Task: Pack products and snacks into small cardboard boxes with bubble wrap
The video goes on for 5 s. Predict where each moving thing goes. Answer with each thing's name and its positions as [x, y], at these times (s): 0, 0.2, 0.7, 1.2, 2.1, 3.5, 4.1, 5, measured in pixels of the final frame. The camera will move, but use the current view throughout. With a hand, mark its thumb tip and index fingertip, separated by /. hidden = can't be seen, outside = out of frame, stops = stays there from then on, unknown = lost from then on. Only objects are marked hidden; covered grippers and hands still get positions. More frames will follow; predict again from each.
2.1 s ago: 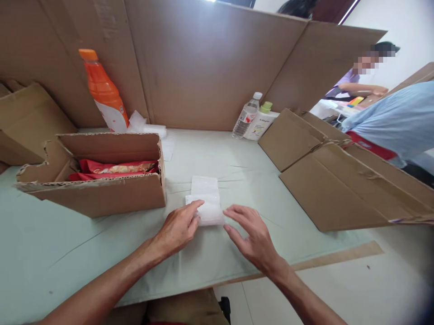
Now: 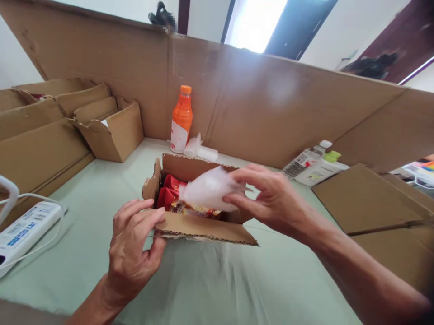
cardboard box of red snack packets: [200, 209] [200, 210] [200, 204] [198, 200] [99, 169] [76, 164] [84, 164] [84, 164]
small folded bubble wrap: [210, 190] [195, 201] [178, 210] [189, 203] hidden hidden hidden hidden
left hand: [157, 225]/[166, 210] [156, 230]/[165, 215] [158, 226]/[165, 208] [149, 231]/[139, 206] [99, 222]/[70, 208] [125, 170]/[115, 152] [124, 188]/[125, 182] outside/[247, 311]
right hand: [227, 192]/[228, 189] [205, 205]/[207, 202] [190, 211]/[191, 214] [258, 228]/[256, 222] [125, 180]/[134, 162] [109, 201]/[104, 194] [110, 202]/[103, 197] [320, 274]/[317, 255]

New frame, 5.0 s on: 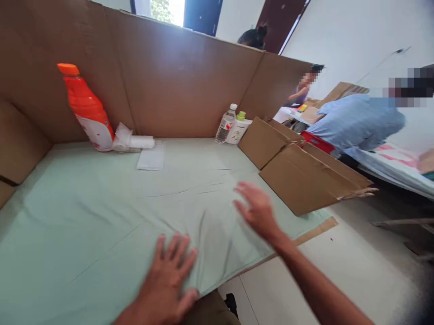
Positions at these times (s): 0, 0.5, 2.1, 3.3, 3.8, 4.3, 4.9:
cardboard box of purple-edged tissue packs: [309, 179] hidden [114, 202] [137, 177] [145, 166] [145, 166] [152, 164]
flat bubble wrap sheet: [151, 160] [151, 160] hidden [209, 185] [206, 185] [173, 221] [177, 218]
left hand: [191, 288]/[198, 255] [185, 285]/[192, 260] [94, 230]/[78, 222] [122, 204]/[108, 198] [122, 233]/[105, 215] [110, 237]/[98, 217] [128, 199]/[111, 184]

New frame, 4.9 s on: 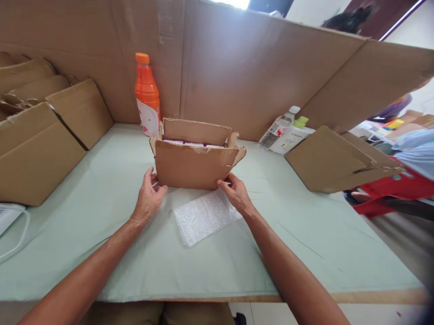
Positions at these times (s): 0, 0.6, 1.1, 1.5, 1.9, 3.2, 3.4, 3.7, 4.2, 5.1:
cardboard box of purple-edged tissue packs: [195, 157] [196, 159] [196, 159] [196, 159] [196, 159] [196, 159] [196, 159] [198, 158] [111, 148] [101, 120]
flat bubble wrap sheet: [205, 217] [199, 227] [182, 226] [186, 233] [187, 233] [197, 145] [98, 106] stops
left hand: [165, 185]/[153, 166] [168, 218]/[170, 201] [165, 231]/[172, 225] [159, 231]/[157, 206] [156, 238]/[157, 226] [187, 138]/[175, 149] [159, 134]/[162, 134] [170, 182]/[161, 160] [122, 198]/[99, 181] [121, 153]/[120, 149]
right hand: [219, 180]/[217, 175] [230, 216]/[233, 209] [198, 240]/[192, 228] [210, 230]/[205, 212] [217, 238]/[211, 221] [210, 136]/[222, 152] unknown

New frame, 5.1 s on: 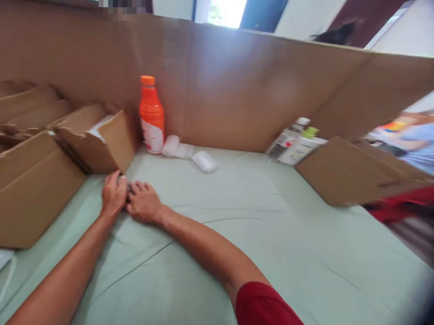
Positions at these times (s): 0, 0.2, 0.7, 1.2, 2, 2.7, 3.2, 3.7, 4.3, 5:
cardboard box with white product carton: [349, 173] [349, 173] [349, 173] [396, 182] [346, 311] [174, 194] [180, 196] [180, 201] [177, 189] [189, 207]
long bubble wrap strip: [205, 162] [205, 162] [205, 162] [205, 162] [205, 162] [228, 183] [251, 205] [246, 216] [247, 251] [249, 280]
left hand: [124, 177]/[123, 172] [139, 188]/[137, 183] outside/[275, 296] [237, 253]/[239, 236] [208, 287]/[204, 243] [167, 218]/[148, 205] [164, 222]/[150, 210] [162, 225]/[147, 210] [149, 222]/[134, 204] outside/[242, 309]
right hand: [125, 207]/[127, 193] [144, 248]/[144, 225] [305, 225]/[299, 211] [364, 167]/[366, 176] [311, 272]/[296, 248] unknown

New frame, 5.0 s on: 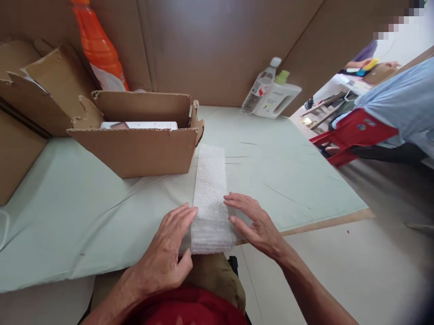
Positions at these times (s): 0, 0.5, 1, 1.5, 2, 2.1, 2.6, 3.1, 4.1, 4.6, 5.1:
cardboard box with white product carton: [141, 137] [141, 137] [141, 137] [141, 137] [141, 137] [141, 137] [141, 137] [141, 137] [141, 137] [141, 137] [153, 139]
long bubble wrap strip: [211, 200] [210, 203] [215, 188] [213, 192] [213, 191] [212, 190] [210, 199] [204, 205] [189, 219] [245, 98] [186, 120]
left hand: [182, 245]/[198, 212] [178, 252]/[208, 220] [198, 208]/[201, 188] [200, 222]/[205, 205] [203, 208]/[203, 196] [203, 210]/[202, 195] [197, 218]/[196, 201] [191, 212]/[191, 197] [187, 228]/[182, 198] [141, 189]/[133, 162] [141, 181]/[148, 173]
right hand: [229, 218]/[219, 206] [231, 243]/[217, 239] [234, 229]/[234, 214] [226, 227]/[219, 222] [230, 226]/[224, 218] [226, 226]/[218, 219] [221, 233]/[217, 220] [215, 229]/[210, 217] [208, 234]/[209, 204] [235, 111]/[236, 94] [192, 121]/[197, 124]

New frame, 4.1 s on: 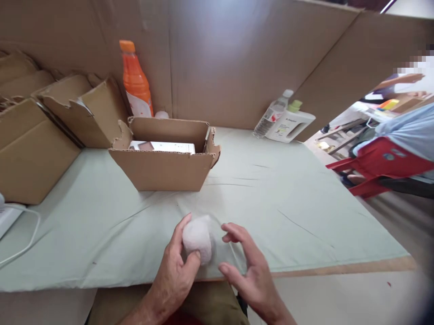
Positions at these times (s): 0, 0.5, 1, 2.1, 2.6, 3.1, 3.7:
cardboard box with white product carton: [166, 157] [166, 157] [172, 156] [170, 158] [145, 171] [60, 153] [43, 152]
long bubble wrap strip: [198, 238] [263, 133] [203, 141] [201, 150] [201, 150] hidden hidden
left hand: [196, 248]/[193, 216] [158, 203]/[155, 178] [155, 193]/[163, 187] [137, 187]/[125, 172] [130, 226]/[107, 210] [88, 198]/[51, 188] [88, 211]/[60, 199]
right hand: [219, 259]/[221, 225] [254, 145]/[255, 130] [209, 143]/[214, 147] [224, 164]/[222, 162] [174, 176]/[177, 171] [106, 176]/[110, 156] [109, 219]/[108, 198]

